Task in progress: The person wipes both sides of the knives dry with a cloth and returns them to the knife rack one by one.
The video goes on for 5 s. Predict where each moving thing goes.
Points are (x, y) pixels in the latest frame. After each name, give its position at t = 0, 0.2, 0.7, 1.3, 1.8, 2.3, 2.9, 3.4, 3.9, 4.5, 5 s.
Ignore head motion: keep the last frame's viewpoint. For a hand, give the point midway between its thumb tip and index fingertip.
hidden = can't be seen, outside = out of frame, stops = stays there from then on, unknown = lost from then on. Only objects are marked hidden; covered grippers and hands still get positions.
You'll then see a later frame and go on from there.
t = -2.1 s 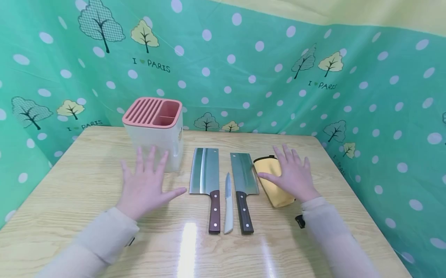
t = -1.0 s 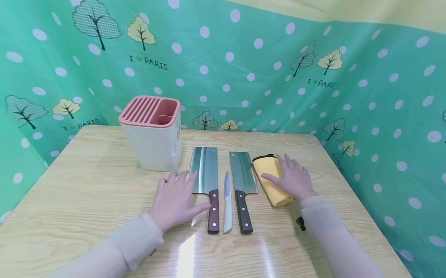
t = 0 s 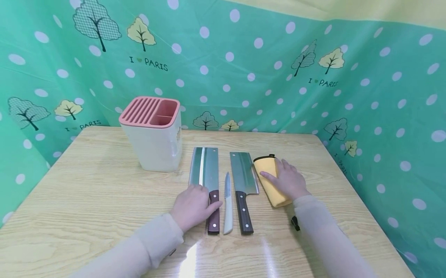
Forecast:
cleaver with brown handle: (206, 177) (206, 177) (205, 177) (203, 176) (200, 175) (197, 173) (197, 171) (196, 169) (194, 168) (195, 169) (196, 171)
left hand: (209, 206) (211, 208) (212, 212) (207, 213) (197, 212) (190, 207) (188, 203) (184, 201) (181, 196) (179, 198) (177, 200)
right hand: (268, 165) (269, 165) (269, 168) (273, 166) (276, 168) (271, 176) (273, 171) (274, 168) (270, 167) (272, 163) (270, 161)

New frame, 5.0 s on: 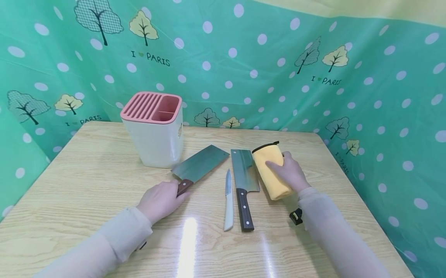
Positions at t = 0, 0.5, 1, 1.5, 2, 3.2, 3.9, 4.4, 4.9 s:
cleaver with brown handle: (198, 168) (200, 166) (206, 167) (209, 168) (211, 170) (215, 175) stops
folded yellow cloth: (272, 171) (271, 169) (270, 164) (266, 161) (263, 158) (260, 154) (261, 156) (260, 157) (257, 157)
right hand: (272, 159) (270, 156) (270, 150) (265, 149) (261, 145) (257, 139) (259, 142) (257, 145) (254, 147)

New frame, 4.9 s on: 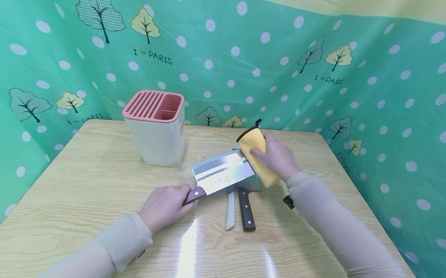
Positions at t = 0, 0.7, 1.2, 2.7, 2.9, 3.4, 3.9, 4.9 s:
folded yellow cloth: (259, 157) (255, 159) (253, 160) (249, 163) (249, 163) (247, 164) stops
right hand: (256, 146) (252, 148) (249, 151) (246, 153) (245, 153) (244, 153) stops

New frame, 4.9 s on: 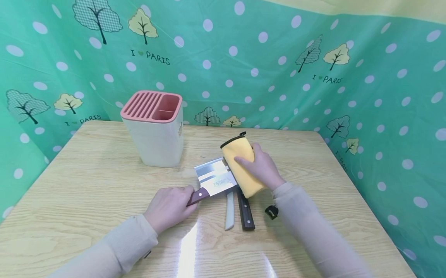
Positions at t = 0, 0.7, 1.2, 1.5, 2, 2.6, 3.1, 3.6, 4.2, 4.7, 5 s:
folded yellow cloth: (243, 166) (242, 167) (240, 168) (238, 168) (236, 169) (233, 170) (230, 171) (226, 173) (221, 176) (217, 179) (217, 179)
right hand: (240, 151) (239, 154) (236, 156) (234, 156) (232, 156) (228, 158) (224, 160) (220, 161) (214, 164) (209, 168) (208, 168)

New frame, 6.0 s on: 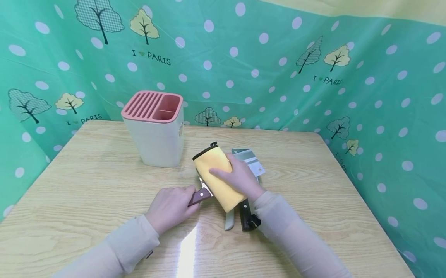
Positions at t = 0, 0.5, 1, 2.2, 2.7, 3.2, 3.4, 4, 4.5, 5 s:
folded yellow cloth: (219, 178) (221, 177) (224, 176) (231, 173) (234, 173) (237, 171) (239, 172) (243, 170) (246, 169) (250, 168)
right hand: (212, 167) (215, 166) (217, 164) (225, 160) (229, 160) (232, 159) (233, 159) (238, 157) (241, 156) (246, 154)

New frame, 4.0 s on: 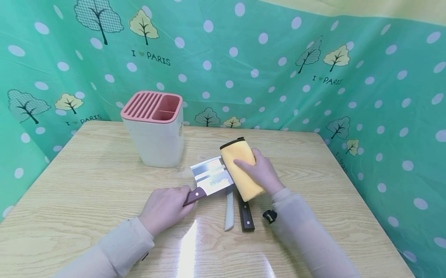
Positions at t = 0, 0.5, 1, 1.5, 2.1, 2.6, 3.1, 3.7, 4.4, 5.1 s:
folded yellow cloth: (242, 170) (246, 169) (250, 168) (252, 168) (255, 166) (258, 166) (256, 166) (251, 168) (249, 169) (246, 170)
right hand: (237, 157) (241, 156) (246, 154) (248, 155) (252, 155) (254, 155) (253, 155) (248, 156) (245, 157) (241, 158)

